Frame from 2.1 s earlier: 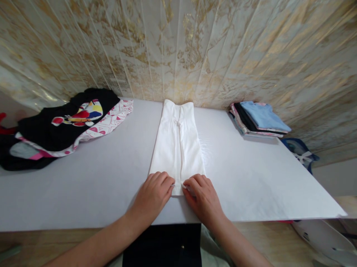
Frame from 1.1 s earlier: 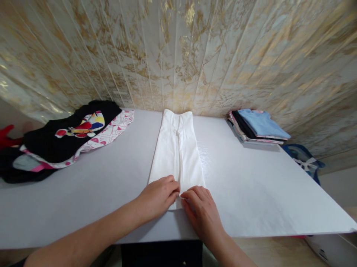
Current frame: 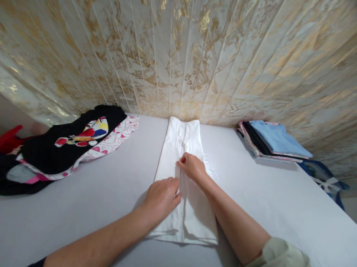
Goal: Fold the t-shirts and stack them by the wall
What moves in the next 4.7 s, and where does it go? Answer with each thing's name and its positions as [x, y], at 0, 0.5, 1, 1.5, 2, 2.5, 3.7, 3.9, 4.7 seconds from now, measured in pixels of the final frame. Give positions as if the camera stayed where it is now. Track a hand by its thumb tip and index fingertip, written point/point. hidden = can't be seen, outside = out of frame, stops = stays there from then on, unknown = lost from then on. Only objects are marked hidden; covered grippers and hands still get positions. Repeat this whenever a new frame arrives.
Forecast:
left hand: [177, 193]/[176, 194] [179, 193]/[177, 197] [181, 188]/[181, 171] [177, 156]/[179, 148] [178, 158]/[178, 147] [179, 159]/[178, 147] [179, 159]/[181, 149] [178, 159]/[180, 149] [184, 170]/[185, 167]
right hand: [179, 162]/[182, 164] [183, 162]/[184, 164] [185, 158]/[182, 152] [184, 158]/[181, 152] [187, 144]/[185, 144] [182, 143]/[183, 145] [187, 140]/[188, 142] [185, 142]/[185, 143] [194, 140]/[192, 140]

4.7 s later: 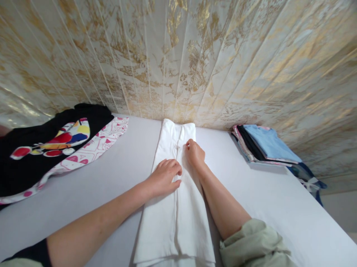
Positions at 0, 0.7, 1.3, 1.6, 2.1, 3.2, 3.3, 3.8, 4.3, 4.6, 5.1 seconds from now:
white t-shirt with colorful print: [177, 172] [178, 173] [179, 174] [180, 175] [180, 176] [182, 178] [182, 179] [181, 178] [180, 174] [179, 168] [179, 163]
left hand: [178, 180]/[180, 176] [183, 198]/[180, 202] [177, 194]/[183, 198] [179, 216]/[186, 211] [190, 215]/[188, 216] [196, 232]/[199, 239] [197, 234]/[199, 241] [195, 239]/[198, 243] [181, 174]/[180, 162] [177, 167]/[175, 154] [176, 177]/[179, 171]
right hand: [189, 145]/[187, 145] [200, 195]/[191, 184] [212, 224]/[200, 221] [217, 233]/[206, 231] [206, 242]/[199, 232] [213, 243]/[205, 240] [212, 243]/[204, 242] [208, 244]/[201, 245] [196, 182]/[193, 171] [182, 162]/[184, 151] [183, 158]/[184, 147]

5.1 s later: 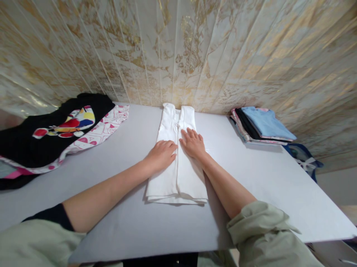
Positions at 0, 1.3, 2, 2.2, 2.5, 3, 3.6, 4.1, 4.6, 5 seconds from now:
left hand: [174, 155]/[177, 150] [177, 194]/[180, 193] [179, 197]/[183, 196] [177, 198]/[184, 197] [176, 179]/[180, 178] [176, 182]/[180, 167] [184, 212]/[180, 210] [180, 142]/[180, 133] unknown
right hand: [181, 140]/[182, 131] [210, 199]/[202, 196] [214, 199]/[206, 199] [212, 200]/[205, 199] [202, 186]/[192, 179] [182, 185]/[178, 167] [178, 150]/[177, 139] [171, 182]/[171, 159] [171, 230]/[162, 191] [190, 154]/[184, 146]

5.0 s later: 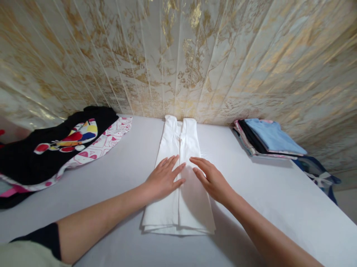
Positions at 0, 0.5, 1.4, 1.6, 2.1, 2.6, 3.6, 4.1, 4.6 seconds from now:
left hand: [185, 179]/[185, 164] [182, 201]/[182, 178] [179, 162]/[178, 150] [177, 168]/[180, 155] [174, 172]/[178, 161] [158, 163]/[161, 159] [158, 167]/[160, 161] [162, 173]/[161, 171] [186, 195]/[189, 195]
right hand: [193, 171]/[187, 161] [181, 172]/[179, 159] [179, 174]/[179, 159] [176, 182]/[177, 164] [183, 179]/[179, 164] [205, 168]/[199, 160] [201, 171]/[197, 158] [198, 185]/[189, 189] [203, 184]/[198, 197]

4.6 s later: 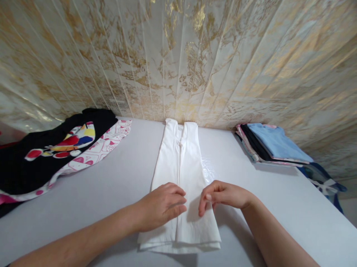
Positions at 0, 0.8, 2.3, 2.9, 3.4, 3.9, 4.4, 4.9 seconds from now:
white t-shirt with colorful print: [180, 171] [179, 163] [180, 175] [181, 181] [180, 171] stops
left hand: [187, 209]/[190, 208] [166, 170]/[170, 170] [173, 194]/[170, 203] [169, 158]/[172, 160] [166, 148]/[166, 150] [164, 146]/[164, 148] [164, 147]/[164, 148] [161, 144]/[163, 140]
right hand: [205, 197]/[200, 211] [202, 173]/[199, 168] [206, 205]/[208, 209] [203, 163]/[199, 164] [196, 151]/[198, 155] [195, 149]/[199, 153] [197, 151]/[197, 145] [194, 146]/[193, 141]

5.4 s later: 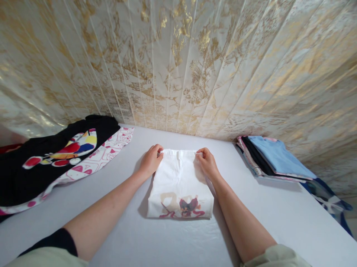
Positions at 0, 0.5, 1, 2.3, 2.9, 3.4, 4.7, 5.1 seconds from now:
left hand: [161, 154]/[163, 152] [160, 154]/[162, 153] [159, 152]/[160, 153] [160, 154]/[159, 146] [161, 153]/[161, 145] [177, 162]/[181, 155] unknown
right hand: [198, 156]/[197, 154] [199, 160]/[194, 154] [201, 157]/[198, 156] [199, 158]/[199, 150] [199, 157]/[199, 149] [191, 159]/[186, 154] [208, 196]/[202, 178] [206, 200]/[200, 184]

